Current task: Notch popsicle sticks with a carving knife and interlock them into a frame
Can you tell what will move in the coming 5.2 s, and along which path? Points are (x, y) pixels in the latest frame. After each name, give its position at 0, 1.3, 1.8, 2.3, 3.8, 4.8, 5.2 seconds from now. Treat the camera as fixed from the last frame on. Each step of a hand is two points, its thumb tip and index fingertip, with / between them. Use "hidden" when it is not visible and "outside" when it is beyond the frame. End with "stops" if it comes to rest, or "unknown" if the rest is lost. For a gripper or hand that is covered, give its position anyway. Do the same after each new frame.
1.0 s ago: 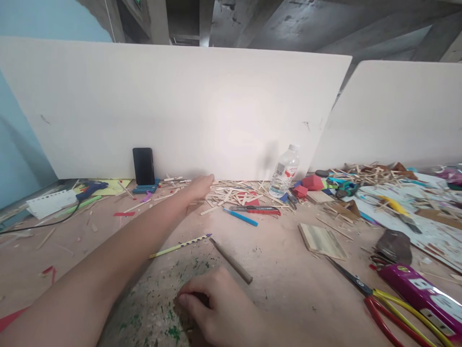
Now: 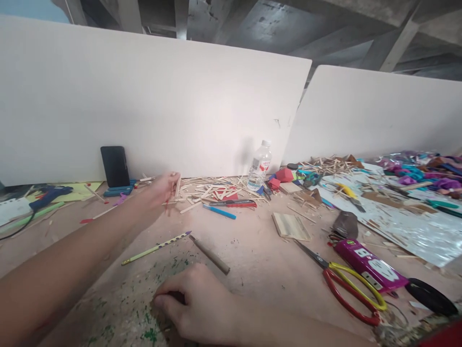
yellow-green pencil with purple dots: (157, 248) (157, 248) (157, 248) (157, 248) (149, 252) (208, 243) (209, 274)
wooden popsicle stick: (178, 188) (154, 324) (166, 314) hidden (157, 304) (164, 293) (149, 296)
wooden popsicle stick: hidden (170, 289) (162, 290) (152, 293) (148, 291) (153, 290) (145, 288)
wooden popsicle stick: hidden hidden (108, 328) hidden (129, 303) hidden hidden
left hand: (231, 181)/(231, 180) (203, 264)/(220, 262) (201, 259)/(215, 251) (202, 268)/(207, 269) (190, 261)/(198, 258) (198, 280)/(200, 286) (194, 270)/(197, 278)
right hand: (201, 306)/(190, 314) (188, 296)/(192, 315) (191, 286)/(199, 305) (195, 282)/(191, 289) (210, 252)/(206, 236) (213, 249)/(216, 249) (208, 261)/(205, 256)

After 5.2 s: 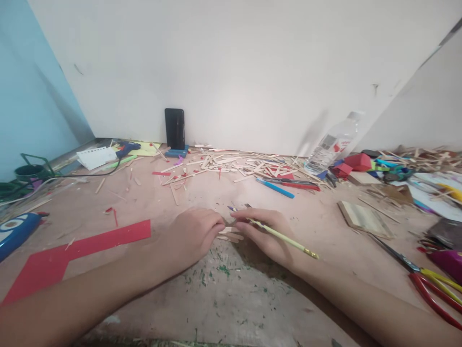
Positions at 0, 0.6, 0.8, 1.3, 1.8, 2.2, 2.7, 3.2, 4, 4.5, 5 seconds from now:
yellow-green pencil with purple dots: (276, 234) (280, 232) (283, 228) (278, 235) (277, 222) (278, 220) (278, 218) (277, 219) (271, 232) (262, 236) (263, 234)
wooden popsicle stick: (228, 237) (226, 238) (227, 238) (234, 254) (235, 259) (234, 253) (227, 237) (230, 236) (229, 217) (226, 207) (230, 206)
wooden popsicle stick: (231, 229) (228, 226) (232, 218) (213, 215) (217, 211) stops
wooden popsicle stick: hidden hidden hidden (207, 219) (217, 215) stops
left hand: (263, 227)/(262, 234) (263, 233)/(266, 225) (261, 234)/(266, 228) (254, 215)/(258, 215) (266, 255)/(267, 260) (265, 248)/(266, 255) (259, 227)/(262, 234) (259, 233)/(261, 239) (255, 211)/(260, 215) (257, 203)/(258, 201) (254, 202)/(255, 202)
right hand: (277, 223)/(270, 219) (280, 218)/(275, 216) (285, 211)/(281, 210) (279, 216)/(274, 213) (280, 212)/(274, 209) (279, 212)/(275, 210) (281, 211)/(276, 211) (278, 215)/(275, 214) (283, 214)/(271, 216) (274, 224)/(275, 222) (277, 221)/(278, 216)

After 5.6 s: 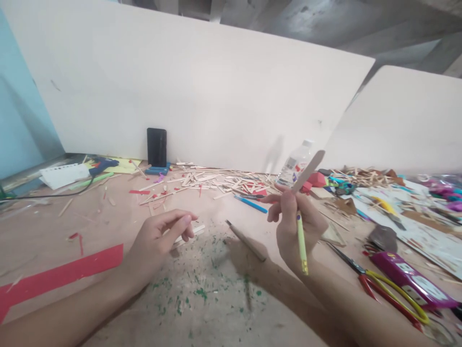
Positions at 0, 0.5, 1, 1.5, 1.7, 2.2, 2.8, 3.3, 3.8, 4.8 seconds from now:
yellow-green pencil with purple dots: (300, 234) (320, 230) (312, 236) (301, 234) (262, 255) (250, 256) (249, 251) (265, 237) (254, 245) (295, 227)
wooden popsicle stick: (308, 172) (331, 163) (325, 169) (294, 175) (229, 205) (212, 233) (206, 228) (205, 249) (202, 259) (204, 256)
left hand: (232, 216)/(237, 225) (236, 220)/(240, 224) (237, 222)/(241, 217) (238, 223)/(241, 217) (236, 220)/(240, 216) (240, 228)/(243, 234) (241, 229)/(241, 223) (241, 249)/(246, 252) (237, 253)/(238, 261) (227, 253)/(228, 262)
right hand: (330, 190)/(315, 187) (340, 188)/(320, 185) (333, 190)/(314, 190) (315, 196)/(300, 204) (276, 226)/(270, 237) (265, 238)/(261, 247) (262, 238)/(268, 250) (275, 215)/(262, 226) (254, 232)/(252, 231) (277, 212)/(275, 213)

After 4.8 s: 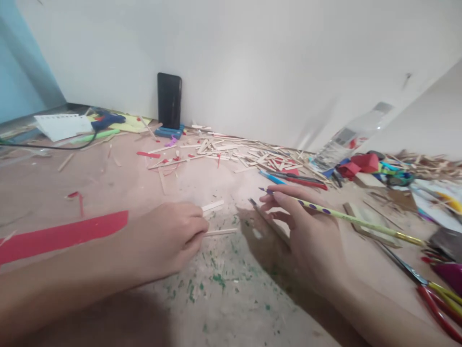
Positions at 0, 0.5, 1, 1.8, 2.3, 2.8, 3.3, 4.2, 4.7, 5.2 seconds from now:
yellow-green pencil with purple dots: (339, 215) (307, 233) (327, 232) (299, 245) (303, 248) (304, 246) (303, 247) (304, 245) (307, 244) (309, 243)
gray-brown carving knife: (273, 225) (271, 214) (279, 215) (294, 218) stops
wooden popsicle stick: (215, 232) (223, 203) (226, 254) (217, 248) stops
left hand: (243, 233)/(243, 243) (235, 210)/(238, 212) (253, 257)/(253, 264) (249, 244)/(250, 253) stops
right hand: (315, 192)/(309, 193) (297, 210)/(295, 212) (303, 199)/(292, 190) (271, 242)/(270, 249) (269, 240)/(266, 243) (268, 243)/(264, 249) (267, 244)/(263, 249) (266, 243)/(262, 248) (269, 242)/(266, 248) (271, 241)/(268, 249)

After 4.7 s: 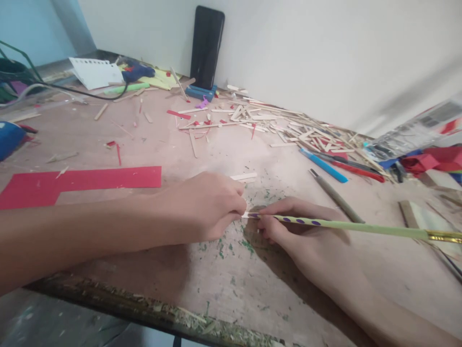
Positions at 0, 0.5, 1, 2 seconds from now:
yellow-green pencil with purple dots: (354, 227) (355, 227) (337, 220) (343, 198)
left hand: (276, 216)/(274, 224) (276, 215)/(275, 223) (280, 217)/(276, 224) (292, 250)/(302, 206)
right hand: (304, 218)/(300, 223) (305, 217)/(301, 223) (353, 190)/(350, 175) (312, 220)/(305, 223)

